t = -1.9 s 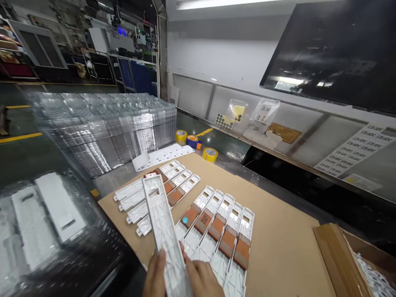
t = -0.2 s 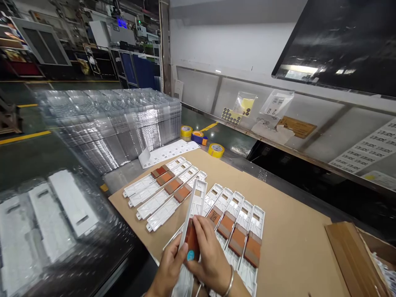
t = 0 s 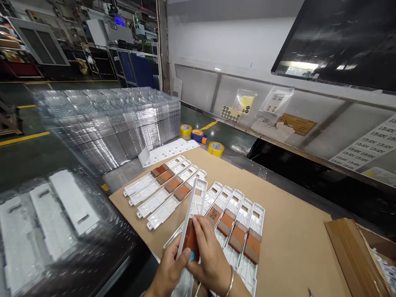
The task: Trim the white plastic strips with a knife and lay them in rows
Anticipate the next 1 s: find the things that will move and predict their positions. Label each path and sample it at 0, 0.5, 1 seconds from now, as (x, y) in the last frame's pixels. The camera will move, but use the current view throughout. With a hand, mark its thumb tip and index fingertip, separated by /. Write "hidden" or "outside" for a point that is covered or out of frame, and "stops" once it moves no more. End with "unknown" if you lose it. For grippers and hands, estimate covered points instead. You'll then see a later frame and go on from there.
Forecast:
white ribbed plastic strip: (190, 233) (190, 240) (190, 242)
brown block with blue sticker: (192, 242) (189, 251) (189, 257)
left hand: (190, 246)/(194, 227) (179, 246)/(180, 240) (189, 254)/(195, 237)
right hand: (195, 254)/(193, 219) (182, 270)/(193, 221) (188, 273)/(196, 228)

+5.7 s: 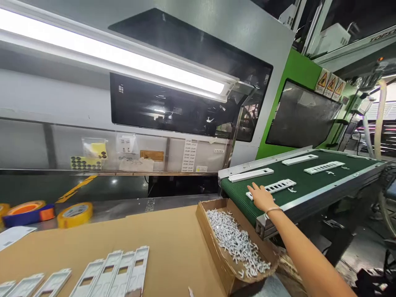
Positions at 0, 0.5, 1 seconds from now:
white slotted plastic strip: (272, 188) (207, 249) outside
right hand: (247, 195)/(248, 190) (203, 281)/(193, 279) outside

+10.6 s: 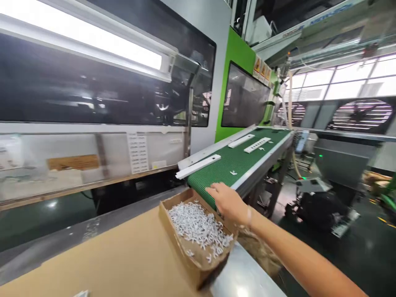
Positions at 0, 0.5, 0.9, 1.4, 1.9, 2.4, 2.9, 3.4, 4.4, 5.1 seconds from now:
white plastic strip with square hole: (199, 166) (191, 166) outside outside outside outside outside outside outside hidden
right hand: (215, 196)/(207, 191) (169, 174)/(169, 167) outside/(38, 258) outside outside outside unknown

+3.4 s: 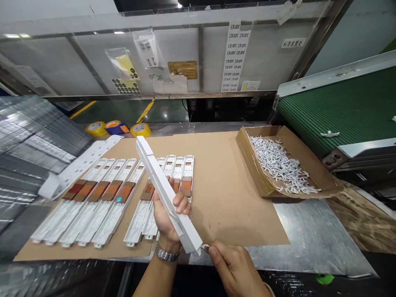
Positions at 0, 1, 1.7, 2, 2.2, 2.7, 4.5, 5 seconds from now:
white plastic strip with square hole: (168, 196) (169, 199) (159, 195) (148, 198) (149, 198) (151, 198) (178, 191) (181, 192)
small utility knife: (207, 248) (210, 254) (235, 234) (229, 229) (224, 230) (223, 229) (215, 247) (213, 245)
left hand: (160, 190)/(171, 181) (160, 192)/(174, 182) (173, 196)/(174, 183) (174, 200)/(161, 185) (174, 200)/(161, 187) (174, 199)/(169, 198) (186, 190)/(184, 187) (188, 191)/(187, 191)
right hand: (210, 247)/(220, 267) (212, 252)/(222, 273) (236, 245)/(229, 222) (234, 243)/(231, 220) (229, 242)/(227, 221) (230, 243)/(229, 221) (220, 249)/(219, 261) (217, 246)/(223, 265)

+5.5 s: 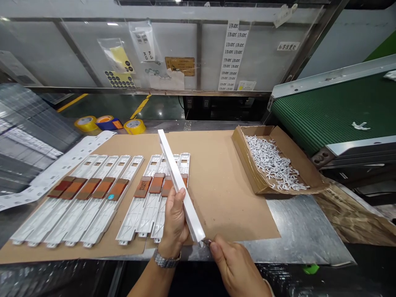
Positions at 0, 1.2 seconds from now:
small utility knife: (209, 242) (222, 229)
right hand: (211, 242)/(216, 261) (226, 239)/(222, 226)

